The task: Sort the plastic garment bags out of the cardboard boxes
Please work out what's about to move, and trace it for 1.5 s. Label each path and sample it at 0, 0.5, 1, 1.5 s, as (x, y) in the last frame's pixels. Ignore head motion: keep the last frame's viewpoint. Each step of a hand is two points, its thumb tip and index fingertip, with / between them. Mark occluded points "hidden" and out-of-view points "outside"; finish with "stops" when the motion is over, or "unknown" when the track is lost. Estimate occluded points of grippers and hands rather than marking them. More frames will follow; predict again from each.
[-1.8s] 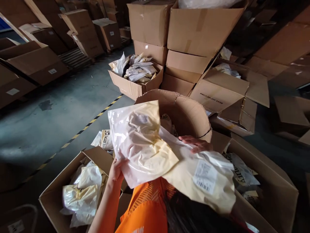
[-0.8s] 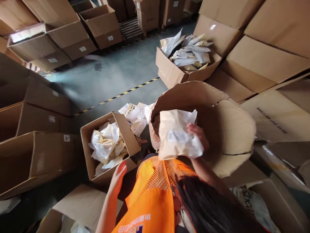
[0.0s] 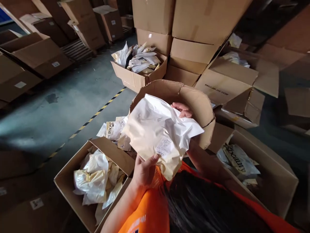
white and yellow plastic garment bag: (160, 133) (150, 136) (94, 147) (115, 130)
left hand: (158, 154)/(152, 140) (152, 156)/(144, 143) (104, 156)/(95, 149) unknown
right hand: (175, 117)/(180, 120) (162, 115)/(167, 117) (166, 132)/(177, 122) (173, 143)/(181, 136)

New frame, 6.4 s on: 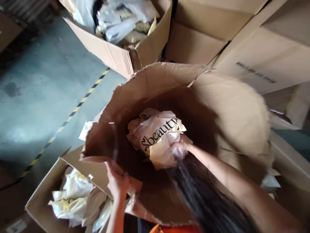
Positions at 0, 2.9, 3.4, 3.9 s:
white and yellow plastic garment bag: hidden (172, 227) outside outside
left hand: (126, 170)/(105, 162) outside/(62, 221) outside unknown

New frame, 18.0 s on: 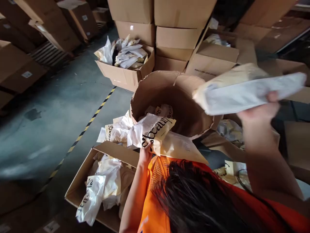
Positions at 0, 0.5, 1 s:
white and yellow plastic garment bag: (245, 91) (250, 130) (250, 130)
white and yellow printed garment bag: (151, 131) (156, 120) (166, 101)
white and yellow plastic garment bag: (180, 148) (181, 145) (146, 134)
left hand: (153, 140)/(151, 139) (158, 131)/(154, 127) (134, 132)/(135, 133)
right hand: (269, 101)/(252, 103) (179, 132)/(176, 118) (175, 110)/(168, 114)

